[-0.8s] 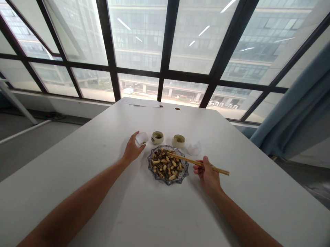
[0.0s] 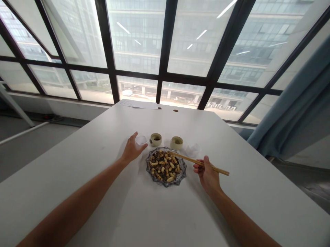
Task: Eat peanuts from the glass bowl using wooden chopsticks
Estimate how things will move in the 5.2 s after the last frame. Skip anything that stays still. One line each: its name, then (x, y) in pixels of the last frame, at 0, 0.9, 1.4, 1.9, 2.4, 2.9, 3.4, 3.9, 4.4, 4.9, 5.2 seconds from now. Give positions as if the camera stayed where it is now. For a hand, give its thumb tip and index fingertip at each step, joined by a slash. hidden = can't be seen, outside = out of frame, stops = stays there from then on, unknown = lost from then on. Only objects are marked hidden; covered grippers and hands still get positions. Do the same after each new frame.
wooden chopsticks: (199, 163) (210, 157) (212, 158) (203, 160) (202, 170) (197, 166) (194, 173) (187, 171) (186, 171) (190, 167) (194, 165)
left hand: (146, 144)/(138, 132) (164, 141)/(163, 130) (176, 149)/(181, 134) (175, 147)/(178, 133) (168, 140)/(169, 133) (147, 143)/(142, 133) (146, 147)/(139, 135) (147, 147)/(140, 136) stops
right hand: (205, 155)/(198, 161) (220, 151)/(209, 155) (214, 153)/(206, 155) (199, 156)/(195, 157) (203, 156)/(197, 170) (192, 160)/(188, 167) (188, 165)/(188, 176) (184, 167)/(181, 172) (181, 166)/(180, 173) (189, 160)/(185, 167) (197, 157)/(193, 165)

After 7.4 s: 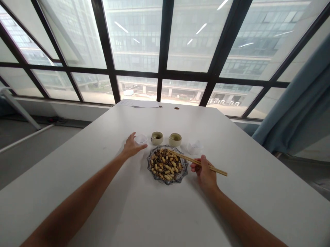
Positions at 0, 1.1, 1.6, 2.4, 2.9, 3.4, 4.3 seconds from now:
wooden chopsticks: (198, 163) (205, 157) (216, 153) (204, 157) (203, 164) (197, 160) (197, 164)
left hand: (146, 145)/(136, 133) (160, 142)/(155, 133) (178, 142)/(175, 132) (178, 146)/(178, 135) (169, 136)/(170, 133) (145, 140)/(139, 132) (147, 146)/(138, 135)
right hand: (203, 155)/(196, 161) (212, 151)/(204, 155) (221, 147)/(212, 150) (199, 151)/(196, 155) (200, 150)/(198, 165) (194, 152)/(191, 160) (195, 151)/(193, 163)

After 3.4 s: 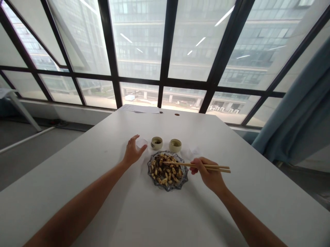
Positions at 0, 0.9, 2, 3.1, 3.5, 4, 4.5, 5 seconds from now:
wooden chopsticks: (197, 166) (197, 170) (190, 169) (198, 168) (198, 168) (198, 169) (197, 169) (194, 167)
left hand: (145, 145)/(140, 136) (147, 151)/(139, 139) (148, 151)/(142, 142) (147, 151)/(143, 140) (144, 151)/(144, 140) (145, 151)/(144, 140) (145, 149)/(140, 139) (154, 145)/(150, 131)
right hand: (194, 158)/(191, 167) (195, 158)/(194, 169) (188, 163)/(186, 169) (204, 158)/(200, 167) stops

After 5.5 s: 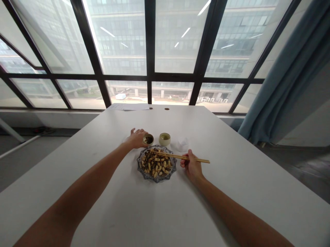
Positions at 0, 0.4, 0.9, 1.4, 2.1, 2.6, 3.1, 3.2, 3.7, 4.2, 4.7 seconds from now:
wooden chopsticks: (182, 157) (179, 149) (186, 144) (179, 158) (178, 160) (186, 157) (186, 152) (188, 153) (182, 157) (185, 156) (183, 160)
left hand: (148, 146)/(150, 135) (147, 145)/(149, 135) (149, 142)/(148, 134) (135, 141)/(131, 133) (135, 148)/(128, 138) (135, 148)/(128, 138) (136, 149)/(129, 139) stops
right hand: (189, 148)/(184, 156) (179, 144)/(177, 149) (182, 134)/(179, 145) (173, 153)/(176, 164) (173, 152)/(174, 163) (180, 145)/(182, 158) (184, 142)/(182, 152) (185, 142)/(183, 154) (176, 149)/(175, 158) (176, 151)/(180, 160) (172, 157)/(176, 162)

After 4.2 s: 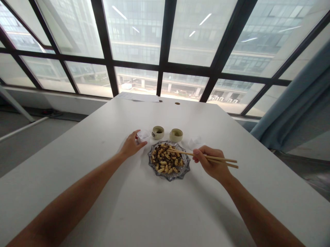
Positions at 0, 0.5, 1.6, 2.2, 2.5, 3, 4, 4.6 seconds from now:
wooden chopsticks: (204, 157) (201, 160) (203, 159) (204, 150) (201, 151) (199, 154) (206, 151) (241, 149)
left hand: (145, 142)/(140, 130) (146, 142)/(140, 130) (146, 142)/(140, 130) (146, 142)/(140, 131) (146, 142)/(141, 131) (146, 142)/(140, 130) (145, 140)/(137, 128) (196, 148)/(196, 130)
right hand: (194, 151)/(195, 160) (189, 156)/(191, 162) (193, 151)/(196, 164) (206, 140)/(202, 148) (204, 142)/(203, 150) (205, 145)/(200, 152) (213, 142)/(205, 150) (247, 140)/(234, 148)

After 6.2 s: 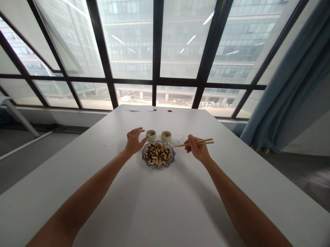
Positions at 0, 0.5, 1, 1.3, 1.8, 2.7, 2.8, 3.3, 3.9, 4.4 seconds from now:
wooden chopsticks: (192, 143) (188, 148) (185, 151) (187, 151) (184, 156) (187, 153) (189, 154) (180, 164) (180, 163) (185, 152)
left hand: (146, 138)/(145, 131) (143, 142)/(135, 133) (142, 143)/(137, 136) (143, 144)/(137, 136) (143, 145)/(138, 137) stops
right hand: (189, 136)/(185, 144) (194, 138)/(187, 148) (192, 142)/(185, 150) (189, 143)/(184, 150) (185, 148)/(179, 155) (195, 145)/(187, 152) (195, 145)/(186, 152) (175, 162)/(173, 162) (174, 159)/(173, 161) (188, 145)/(184, 151)

